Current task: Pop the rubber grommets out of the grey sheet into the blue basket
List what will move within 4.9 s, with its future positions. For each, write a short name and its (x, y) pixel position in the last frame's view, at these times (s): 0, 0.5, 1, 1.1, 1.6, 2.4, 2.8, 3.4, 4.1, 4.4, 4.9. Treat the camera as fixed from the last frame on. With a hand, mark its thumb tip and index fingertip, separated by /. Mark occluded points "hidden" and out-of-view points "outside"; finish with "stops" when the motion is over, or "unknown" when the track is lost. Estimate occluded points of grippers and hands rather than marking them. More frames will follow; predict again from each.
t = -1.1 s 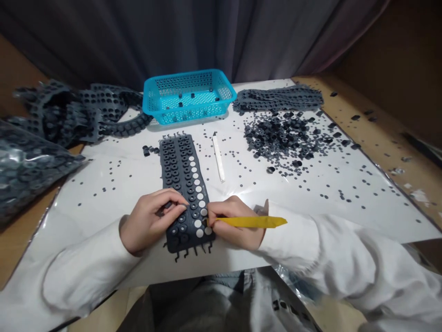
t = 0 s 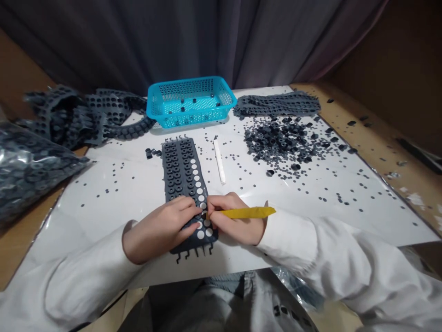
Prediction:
yellow craft knife: (240, 213) (249, 201) (203, 208) stops
white craft knife: (219, 160) (219, 160) (219, 160) (213, 162) (238, 153) (226, 170) (241, 190) (230, 203) (230, 213) (231, 219) (232, 217)
right hand: (212, 214)/(216, 222) (217, 194)/(210, 187) (218, 169)/(208, 166) (223, 162)/(215, 164) (230, 157)/(243, 157) (212, 188)/(208, 190) (210, 192)/(202, 189) (206, 216)/(193, 213) (206, 220)/(191, 217) (207, 223)/(189, 217) (207, 224)/(191, 220)

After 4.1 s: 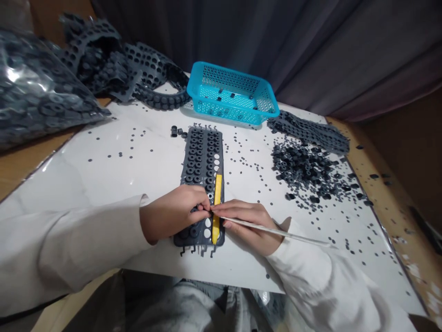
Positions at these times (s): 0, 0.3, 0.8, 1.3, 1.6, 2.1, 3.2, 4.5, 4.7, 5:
yellow craft knife: (217, 207) (217, 207) (217, 207) (217, 207) (217, 207) (217, 207) (217, 207) (264, 212) (263, 216) (259, 226)
white craft knife: (269, 231) (269, 237) (269, 234) (269, 231) (268, 237) (270, 239) (251, 188) (258, 178) stops
left hand: (208, 210)/(206, 214) (207, 211)/(208, 211) (205, 214)/(206, 215) (209, 210)/(207, 215) (208, 209)/(206, 215) (208, 208)/(206, 214) (204, 195)/(212, 201) (206, 214)/(210, 212) stops
right hand: (224, 223)/(211, 215) (223, 226)/(211, 215) (223, 227)/(210, 218) (224, 224)/(211, 214) (224, 224)/(210, 215) (225, 222)/(213, 214) (258, 170)/(245, 164) (234, 216)/(236, 219) (234, 219)/(234, 222) (234, 219)/(235, 226)

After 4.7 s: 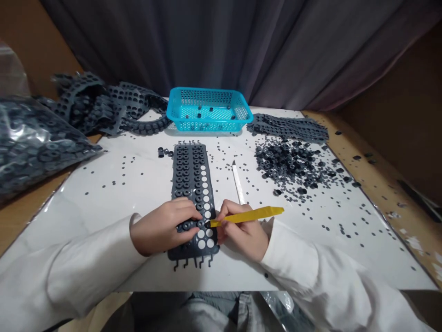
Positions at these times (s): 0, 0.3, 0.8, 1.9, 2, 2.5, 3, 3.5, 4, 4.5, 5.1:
yellow craft knife: (247, 217) (245, 227) (245, 223) (240, 217) (240, 213) (241, 210) (241, 211) (241, 211) (248, 230) (262, 238) (260, 208)
handful of dark rubber grommets: hidden hidden hidden (179, 200) (180, 201) hidden hidden hidden (182, 188) (179, 172) hidden
left hand: (198, 224)/(202, 221) (199, 226)/(204, 221) (199, 224)/(199, 228) (183, 191)/(187, 198) (187, 193)/(190, 199) (200, 216)/(203, 213) (197, 217)/(198, 222) (196, 200)/(196, 204) (185, 180)/(189, 188) (180, 158)/(184, 171) (206, 96)/(202, 86)
right hand: (222, 224)/(222, 227) (222, 224)/(222, 231) (222, 222)/(224, 227) (220, 213)/(223, 223) (219, 210)/(223, 221) (219, 209)/(220, 218) (220, 210)/(222, 218) (221, 209)/(222, 218) (222, 209)/(208, 206) (219, 232)/(249, 232) (237, 184)/(225, 173)

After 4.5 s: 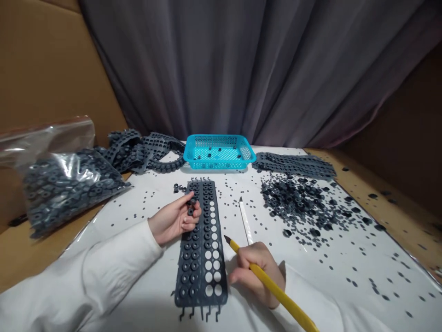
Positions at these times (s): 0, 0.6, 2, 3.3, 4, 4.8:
yellow craft knife: (269, 284) (267, 250) (247, 239) (248, 240) (255, 251) (252, 239)
small bunch of dark rubber grommets: hidden hidden hidden hidden (199, 225) (188, 224)
left hand: (193, 195)/(196, 208) (216, 143)/(212, 136) (207, 247)/(206, 253) (203, 223)/(201, 224) (201, 218)/(202, 227) (190, 225)/(194, 220)
right hand: (225, 273)/(257, 277) (242, 223)/(233, 211) (223, 246)/(224, 249) (222, 247)/(224, 248) (223, 224)/(212, 222) (226, 226)/(217, 223)

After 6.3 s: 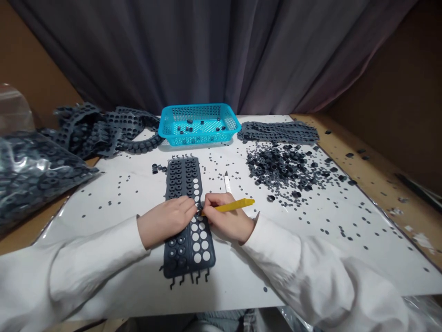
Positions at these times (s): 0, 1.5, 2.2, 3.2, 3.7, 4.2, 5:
yellow craft knife: (228, 207) (205, 261) (244, 197) (240, 211) (242, 220) (231, 237) (227, 203)
grey rubber grommet sheet: (186, 214) (177, 210) (177, 210) (177, 210) (177, 210) (177, 210) (182, 214)
left hand: (189, 211)/(192, 218) (172, 187)/(172, 199) (173, 195)/(184, 197) (180, 120)/(182, 116) (232, 251)/(243, 189) unknown
right hand: (207, 209)/(211, 217) (192, 262)/(202, 272) (219, 182)/(213, 181) (203, 206)/(199, 197) (219, 215)/(201, 180) (201, 233)/(192, 218) (214, 188)/(207, 203)

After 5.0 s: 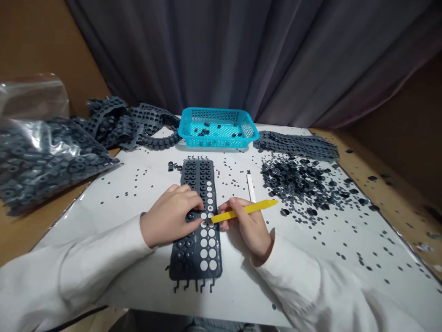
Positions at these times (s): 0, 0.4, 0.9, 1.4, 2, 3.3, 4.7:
yellow craft knife: (243, 211) (244, 205) (238, 205) (244, 222) (244, 213) (245, 217) (240, 211)
left hand: (201, 216)/(200, 211) (202, 210)/(204, 206) (204, 211)/(205, 206) (205, 211)/(208, 205) (202, 207)/(200, 212) stops
right hand: (232, 194)/(221, 208) (228, 192)/(226, 206) (224, 193)/(227, 210) (215, 209)/(226, 218) (219, 209)/(227, 216) stops

